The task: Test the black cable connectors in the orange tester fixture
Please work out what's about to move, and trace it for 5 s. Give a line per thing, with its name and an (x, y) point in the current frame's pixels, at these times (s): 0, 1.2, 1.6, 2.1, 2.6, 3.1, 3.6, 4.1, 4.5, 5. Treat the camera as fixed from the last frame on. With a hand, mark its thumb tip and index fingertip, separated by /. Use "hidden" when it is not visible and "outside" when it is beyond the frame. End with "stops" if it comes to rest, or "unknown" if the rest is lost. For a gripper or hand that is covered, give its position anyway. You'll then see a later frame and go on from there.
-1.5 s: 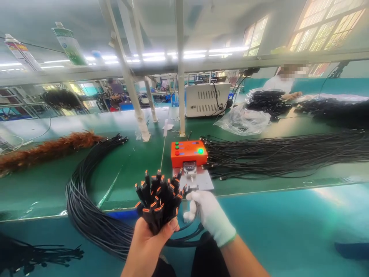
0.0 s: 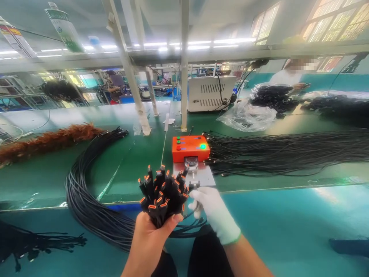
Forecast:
bundle of black cables: (163, 199) (166, 192) (164, 186) (167, 196) (162, 194) (162, 194) (174, 193) (156, 187) (159, 193) (157, 194)
black cable with connector: hidden hidden hidden hidden hidden hidden (189, 203) (196, 213) (198, 211) (195, 208)
left hand: (180, 211)/(180, 207) (179, 215)/(177, 218) (177, 208)/(175, 210) (181, 220)/(178, 219) (179, 210)/(176, 216) (177, 210)/(176, 203) (186, 221)/(188, 200) (172, 207)/(171, 205) (175, 210)/(174, 211) (175, 211)/(174, 201)
right hand: (192, 192)/(194, 200) (197, 197)/(189, 193) (205, 259)/(192, 222) (201, 194)/(195, 207) (192, 190)/(189, 197) (192, 188)/(189, 194) (185, 212)/(183, 204) (196, 196)/(187, 195) (194, 192)/(196, 201) (193, 188)/(193, 196)

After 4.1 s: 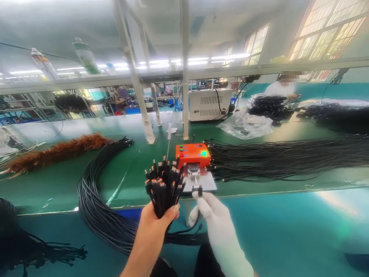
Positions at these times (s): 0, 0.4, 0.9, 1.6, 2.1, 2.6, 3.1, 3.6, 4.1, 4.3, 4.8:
bundle of black cables: (164, 189) (167, 194) (166, 194) (175, 193) (165, 195) (166, 196) (169, 192) (168, 195) (164, 194) (166, 195) (166, 191)
left hand: (179, 206)/(178, 205) (181, 208)/(181, 210) (181, 209)/(180, 201) (184, 213)/(182, 217) (181, 205)/(181, 212) (182, 207)/(176, 187) (182, 205)/(180, 208) (182, 208)/(180, 203) (181, 204)/(180, 204) stops
right hand: (199, 196)/(191, 197) (198, 195)/(199, 204) (196, 192)/(197, 199) (203, 201)/(201, 194) (200, 197)/(200, 209) (196, 191)/(195, 200) (197, 200)/(197, 209) (197, 193)/(192, 201) (195, 193)/(197, 201) (195, 189)/(194, 197) (195, 195)/(196, 205)

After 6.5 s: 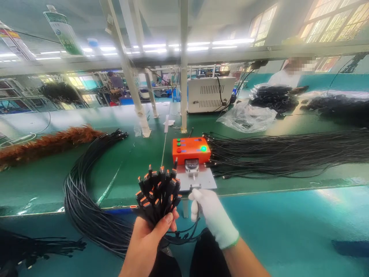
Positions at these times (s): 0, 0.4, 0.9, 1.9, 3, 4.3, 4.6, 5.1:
bundle of black cables: (159, 199) (164, 195) (150, 198) (156, 199) (156, 193) (166, 196) (173, 198) (158, 201)
black cable with connector: hidden hidden hidden hidden (201, 213) (202, 221) hidden hidden
black cable with connector: hidden hidden hidden hidden hidden hidden (191, 200) (198, 214)
left hand: (172, 211)/(173, 208) (173, 213)/(174, 214) (170, 211)/(173, 210) (171, 212)/(172, 203) (168, 205)/(172, 206) (176, 211)/(177, 218) (179, 213)/(179, 211) (173, 211)/(176, 211)
right hand: (192, 188)/(190, 198) (207, 199)/(211, 211) (203, 198)/(196, 204) (195, 190)/(190, 198) (203, 194)/(195, 196) (202, 204)/(207, 217) (192, 199)/(185, 202) (196, 194)/(192, 201)

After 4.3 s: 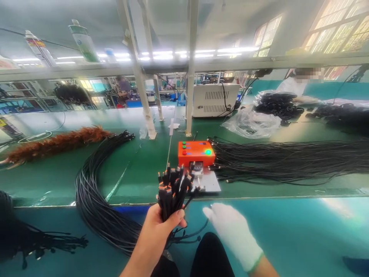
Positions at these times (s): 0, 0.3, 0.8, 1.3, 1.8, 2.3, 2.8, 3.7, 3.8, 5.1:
bundle of black cables: (173, 194) (180, 196) (166, 198) (165, 196) (178, 196) (167, 194) (169, 195) (172, 193) (172, 195) (163, 196)
black cable with connector: hidden (197, 199) (202, 215) (201, 213) hidden hidden hidden hidden hidden hidden
black cable with connector: hidden hidden hidden hidden hidden (206, 213) (204, 212) (202, 220) (209, 221) hidden
left hand: (183, 209)/(183, 215) (185, 211)/(185, 209) (181, 208)/(183, 208) (179, 208)/(181, 208) (185, 213)/(185, 219) (178, 206)/(180, 211) (181, 207)/(183, 209) (180, 205)/(181, 216) (180, 207)/(181, 221) (177, 206)/(178, 204)
right hand: (206, 205)/(211, 218) (199, 198)/(192, 201) (200, 195)/(196, 201) (200, 192)/(196, 197) (207, 198)/(204, 195) (205, 195)/(198, 196) (199, 196)/(196, 200) (202, 210)/(207, 220) (209, 207)/(213, 218) (200, 191)/(195, 195)

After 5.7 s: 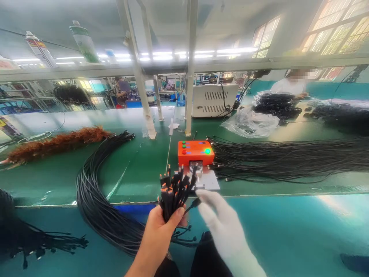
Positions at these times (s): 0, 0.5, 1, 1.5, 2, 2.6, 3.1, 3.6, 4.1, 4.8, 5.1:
bundle of black cables: (175, 196) (163, 195) (164, 194) (166, 192) (179, 201) (165, 197) (167, 196) (177, 196) (162, 195) (164, 193) (171, 192)
black cable with connector: hidden hidden hidden hidden (203, 197) (204, 212) (203, 210) hidden hidden hidden hidden
black cable with connector: hidden hidden hidden hidden hidden hidden hidden (195, 191) (203, 213) (202, 210) (210, 219)
left hand: (184, 207)/(185, 209) (176, 204)/(180, 215) (179, 204)/(182, 212) (180, 203)/(182, 205) (184, 209)/(184, 209) (180, 206)/(180, 208) (180, 204)/(180, 203) (186, 210)/(185, 210) (179, 203)/(178, 202) (180, 201)/(177, 199) (183, 205)/(181, 205)
right hand: (200, 202)/(197, 196) (201, 193)/(200, 204) (198, 189)/(195, 194) (196, 193)/(195, 200) (210, 187)/(203, 188) (199, 191)/(198, 200) (198, 190)/(197, 198) (201, 193)/(197, 189) (202, 193)/(197, 199) (200, 190)/(195, 195) (205, 201)/(214, 214)

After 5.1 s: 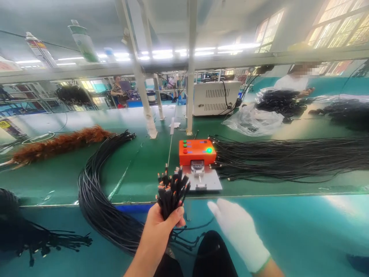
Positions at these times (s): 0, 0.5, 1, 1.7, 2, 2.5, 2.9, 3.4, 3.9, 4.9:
bundle of black cables: (171, 193) (166, 193) (167, 196) (165, 194) (174, 195) (162, 197) (160, 200) (165, 198) (176, 200) (167, 197)
black cable with connector: hidden hidden hidden hidden hidden (209, 208) (204, 213) (203, 210) hidden hidden
black cable with connector: hidden hidden hidden hidden hidden hidden hidden hidden (193, 198) (203, 209)
left hand: (184, 206)/(182, 206) (180, 204)/(181, 205) (178, 205)/(180, 204) (179, 202)/(181, 202) (182, 205)/(183, 211) (176, 206)/(180, 207) (178, 205)/(177, 205) (180, 206)/(177, 204) (186, 210)/(184, 209) (180, 204)/(179, 201)
right hand: (207, 201)/(216, 215) (204, 192)/(197, 197) (202, 192)/(196, 197) (200, 194)/(195, 199) (208, 196)/(206, 194) (207, 187)/(205, 195) (200, 191)/(199, 199) (200, 189)/(199, 197) (196, 200)/(190, 195) (200, 190)/(200, 205)

